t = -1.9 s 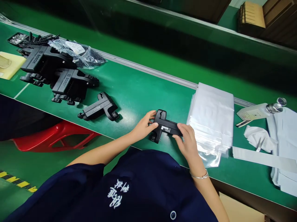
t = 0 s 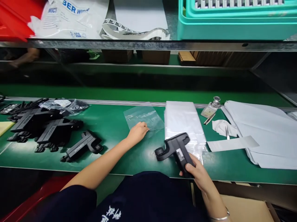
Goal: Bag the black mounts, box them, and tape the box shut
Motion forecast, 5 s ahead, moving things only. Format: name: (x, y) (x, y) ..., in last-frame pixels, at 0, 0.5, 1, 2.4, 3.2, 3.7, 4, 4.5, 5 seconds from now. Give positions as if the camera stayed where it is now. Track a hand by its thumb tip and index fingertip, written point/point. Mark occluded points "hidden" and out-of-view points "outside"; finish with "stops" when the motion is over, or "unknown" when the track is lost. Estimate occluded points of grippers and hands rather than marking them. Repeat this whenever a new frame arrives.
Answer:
black mount: (179, 151) (161, 156) (163, 152) (170, 143) (159, 155) (172, 158) (193, 178) outside outside
clear plastic bag: (144, 118) (143, 131) (145, 134) (162, 135) (164, 152) (174, 156) (195, 177) outside outside
left hand: (148, 130)/(150, 132) (145, 145)/(146, 148) (144, 154)/(147, 156) (156, 150)/(154, 153) (151, 157)/(159, 145) (167, 159)/(169, 138) unknown
right hand: (184, 163)/(178, 154) (166, 169)/(165, 152) (169, 158)/(166, 156) (176, 147)/(170, 150) (162, 159)/(162, 143) (168, 138)/(172, 144) (199, 166)/(196, 155) unknown

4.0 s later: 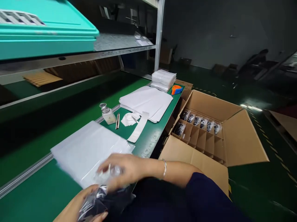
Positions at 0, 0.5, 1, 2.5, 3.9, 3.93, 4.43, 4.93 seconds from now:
black mount: (104, 202) (201, 127) (186, 131) stops
clear plastic bag: (106, 197) (200, 130) (186, 131) stops
white strip of labels: (139, 128) (139, 128) (140, 125) (124, 125) (132, 127) (132, 127) (130, 131) (130, 136)
right hand: (97, 187)/(96, 178) (213, 121)/(212, 122) (188, 120)/(190, 122) (125, 126)/(124, 124) (131, 129)/(133, 131) (130, 131)/(133, 132) (134, 133)/(131, 134) (136, 135)/(135, 133)

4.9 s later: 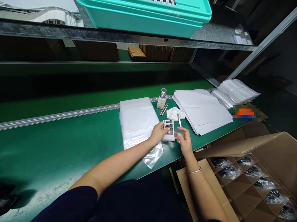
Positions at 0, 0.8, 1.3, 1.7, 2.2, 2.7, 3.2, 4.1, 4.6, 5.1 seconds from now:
black mount: hidden outside outside outside (112, 156) (122, 149) (119, 149) (123, 150) (109, 154) (110, 156)
right hand: (176, 135)/(174, 132) (176, 135)/(175, 134) (142, 150)/(143, 146) unknown

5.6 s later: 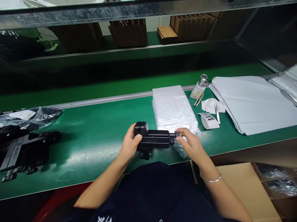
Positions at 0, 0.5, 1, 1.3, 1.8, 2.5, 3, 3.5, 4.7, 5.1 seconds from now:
left hand: (141, 134)/(142, 126) (141, 130)/(144, 127) (139, 132)/(141, 126) (141, 129)/(144, 126) (143, 136)/(142, 126) (141, 127)/(142, 125) (143, 138)/(140, 127) (139, 132)/(139, 125) (139, 128)/(143, 126) (139, 131)/(145, 126)
right hand: (177, 137)/(174, 133) (177, 135)/(175, 128) (173, 142)/(172, 138) (179, 138)/(177, 129) (181, 134)/(177, 129) (177, 136)/(173, 135) (173, 135)/(172, 141) (171, 136)/(168, 135) (171, 137)/(168, 135) (176, 135)/(173, 131)

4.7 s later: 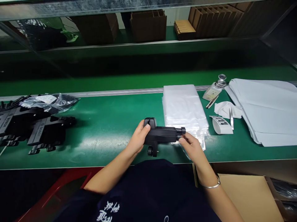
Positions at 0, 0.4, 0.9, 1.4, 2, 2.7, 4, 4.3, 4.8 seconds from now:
black mount: (160, 135) (165, 136) (159, 139) (157, 137) (161, 131) (161, 129) (173, 137) (172, 139) (176, 135)
left hand: (150, 123)/(152, 122) (150, 126)/(155, 122) (144, 129)/(151, 123) (145, 123)/(150, 125) (147, 119)/(152, 120) (147, 125)/(151, 117) (168, 140)/(168, 115) (167, 135)/(167, 118) (161, 148)/(160, 118)
right hand: (180, 137)/(177, 134) (186, 135)/(182, 131) (184, 138)/(182, 136) (179, 127)/(183, 136) (178, 131)/(176, 129) (179, 129)/(178, 126) unknown

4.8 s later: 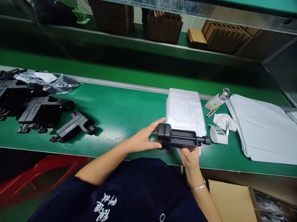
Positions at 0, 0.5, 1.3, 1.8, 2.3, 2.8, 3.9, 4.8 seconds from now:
black mount: (179, 137) (170, 138) (154, 134) (146, 125) (146, 125) (146, 125) (146, 131) (146, 131)
white strip of labels: (219, 134) (219, 134) (219, 134) (218, 134) (224, 141) (219, 134) (209, 128) (209, 128)
small sticker label: hidden hidden hidden hidden hidden (248, 157) (150, 130) (150, 131)
left hand: (163, 147)/(165, 118) (157, 127)/(164, 131) (153, 119)/(155, 117) (165, 122)/(164, 115) (224, 144)/(223, 142) (220, 139)/(223, 138) (141, 129)/(145, 120) unknown
right hand: (181, 147)/(185, 134) (188, 141)/(183, 137) (189, 145)/(193, 131) (225, 137)/(223, 132) (229, 146)/(228, 143) (249, 159)/(245, 157) (155, 127)/(155, 130) (154, 128)/(154, 132)

